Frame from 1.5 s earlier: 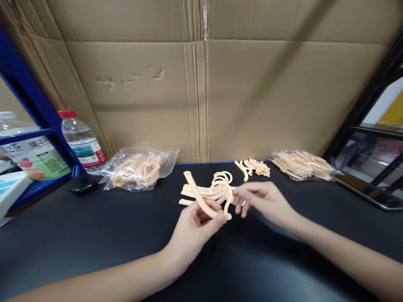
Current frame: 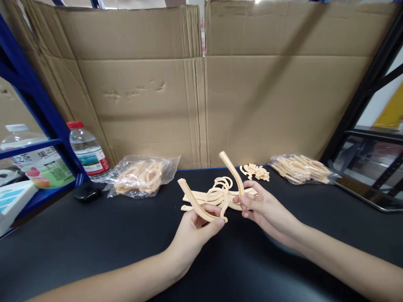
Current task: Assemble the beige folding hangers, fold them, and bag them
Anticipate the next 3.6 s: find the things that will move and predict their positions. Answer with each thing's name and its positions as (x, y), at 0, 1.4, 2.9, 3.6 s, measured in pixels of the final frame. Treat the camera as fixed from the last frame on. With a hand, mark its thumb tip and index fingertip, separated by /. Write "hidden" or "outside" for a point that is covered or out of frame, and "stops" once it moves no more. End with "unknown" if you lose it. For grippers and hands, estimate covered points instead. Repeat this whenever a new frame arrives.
beige folding hanger: (213, 215) (219, 217) (227, 212) (221, 202)
curved beige hanger arm: (236, 174) (233, 197) (245, 218) hidden
beige folding hanger: hidden hidden (227, 199) (220, 192)
left hand: (228, 220)/(221, 217) (228, 224)/(225, 221) (201, 218)/(198, 219) (218, 214)/(210, 191)
right hand: (241, 197)/(241, 188) (227, 226)/(236, 220) (262, 214)/(265, 213) (227, 211)/(227, 189)

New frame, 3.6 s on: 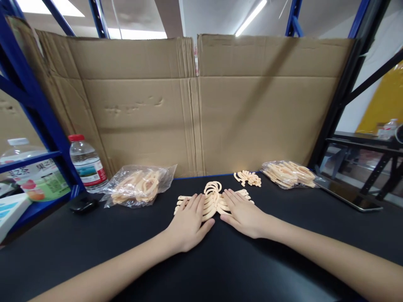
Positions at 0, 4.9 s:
beige folding hanger: (215, 208) (209, 195)
beige folding hanger: (215, 202) (211, 189)
beige folding hanger: (214, 198) (209, 186)
left hand: (212, 219)/(205, 198) (194, 205)/(198, 198)
right hand: (220, 216)/(221, 195) (260, 169)/(254, 166)

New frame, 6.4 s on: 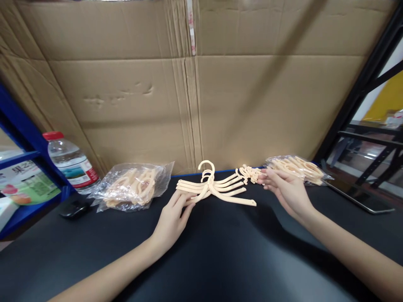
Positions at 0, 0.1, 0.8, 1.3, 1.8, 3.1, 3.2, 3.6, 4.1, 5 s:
beige folding hanger: (210, 187) (210, 188) (208, 192) (208, 195) (208, 194) (213, 218) (214, 227) (211, 224) stops
curved beige hanger arm: (233, 200) (232, 200) (229, 198) (228, 201) (228, 199) (236, 224) (239, 234) (236, 227) (234, 227) (232, 227)
beige hooked hanger end piece: (257, 176) (253, 177) (262, 180) (254, 187) (258, 185) (271, 212) (274, 222) (270, 220) stops
left hand: (192, 203)/(197, 199) (192, 203)/(198, 197) (190, 202)/(196, 200) (190, 203)/(196, 201) (189, 202)/(195, 201) (186, 233)/(196, 231) (186, 240)/(196, 240) (180, 240)/(188, 241) (174, 239)/(183, 238) (174, 229)/(176, 230)
right hand: (265, 170)/(261, 172) (260, 177)/(257, 176) (250, 186)/(249, 190) (248, 197)/(251, 199) (247, 196)/(252, 196) (278, 209)/(276, 205) (279, 219)/(278, 216) (276, 220)/(278, 217) (273, 222)/(277, 218) (268, 215)/(274, 212)

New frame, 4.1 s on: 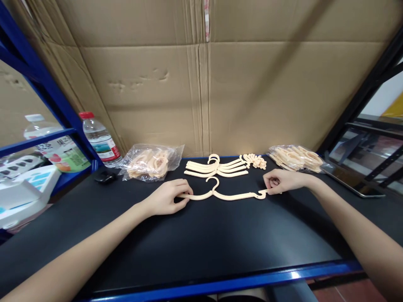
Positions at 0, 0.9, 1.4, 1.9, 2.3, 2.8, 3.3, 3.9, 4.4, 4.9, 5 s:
beige hooked hanger end piece: hidden hidden hidden hidden hidden hidden hidden (257, 161) (262, 154) (250, 150) (249, 152)
left hand: (185, 199)/(192, 199) (185, 192)/(187, 194) (187, 183)/(187, 188) (186, 184)/(187, 188) (186, 185)/(187, 188) (186, 184)/(187, 188) (187, 178)/(190, 176) (188, 177)/(192, 174) (189, 175)/(191, 177) stops
right hand: (268, 194)/(272, 192) (263, 187)/(270, 187) (259, 176)/(266, 179) (258, 175)/(265, 179) (257, 175)/(264, 179) (262, 165)/(265, 168) (257, 164)/(254, 161) (259, 159)/(255, 160) (266, 149)/(262, 151) (264, 152)/(260, 153) (264, 153)/(261, 153)

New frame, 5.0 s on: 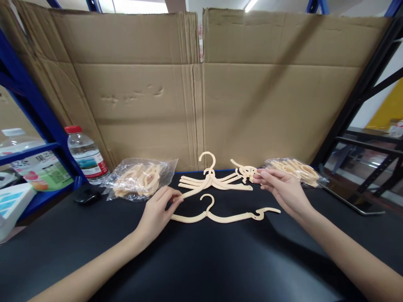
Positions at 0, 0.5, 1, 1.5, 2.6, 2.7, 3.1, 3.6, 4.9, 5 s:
beige folding hanger: (210, 182) (210, 190) (209, 187) (212, 190) (208, 181) (209, 181) (209, 217) (209, 218) (211, 212) (211, 211)
beige hooked hanger end piece: (245, 169) (264, 173) (260, 177) (256, 180) (260, 176) (265, 176) (265, 208) (263, 216) (265, 211) (265, 210)
left hand: (181, 197)/(181, 199) (181, 202)/(182, 206) (180, 200)/(181, 204) (181, 201)/(181, 203) (178, 199)/(181, 198) (176, 202)/(179, 202) (166, 226)/(164, 234) (165, 222)/(166, 228) (172, 220)/(174, 222) (173, 220)/(175, 221)
right hand: (261, 172)/(258, 171) (254, 178)/(252, 178) (251, 184)/(254, 186) (248, 189)/(253, 191) (253, 176)/(249, 180) (257, 176)/(255, 178) (266, 207)/(265, 207) (262, 217)/(265, 215) (268, 208)/(268, 209) (268, 208)/(268, 209)

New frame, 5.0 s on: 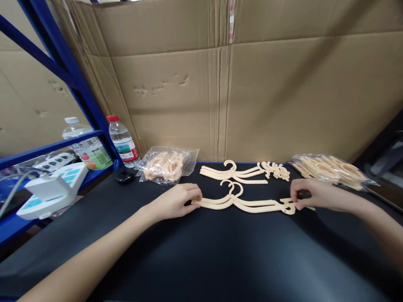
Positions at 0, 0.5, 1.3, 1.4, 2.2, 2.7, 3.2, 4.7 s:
beige folding hanger: (232, 176) (232, 176) (232, 176) (232, 176) (234, 176) (233, 159) (231, 181) (230, 187)
beige hooked hanger end piece: hidden hidden hidden hidden (276, 170) (292, 163) (273, 178) (288, 178)
left hand: (198, 204)/(199, 205) (198, 202)/(201, 204) (205, 195)/(207, 192) (208, 193)/(211, 186) (220, 178)/(220, 177) (221, 168)/(221, 167) (220, 196)/(221, 191) (220, 197)/(223, 193)
right hand: (297, 205)/(297, 207) (293, 201)/(295, 203) (291, 184)/(293, 187) (291, 182)/(292, 185) (279, 174)/(272, 174) (301, 158)/(292, 157) (289, 169)/(282, 169) (281, 183)/(281, 187)

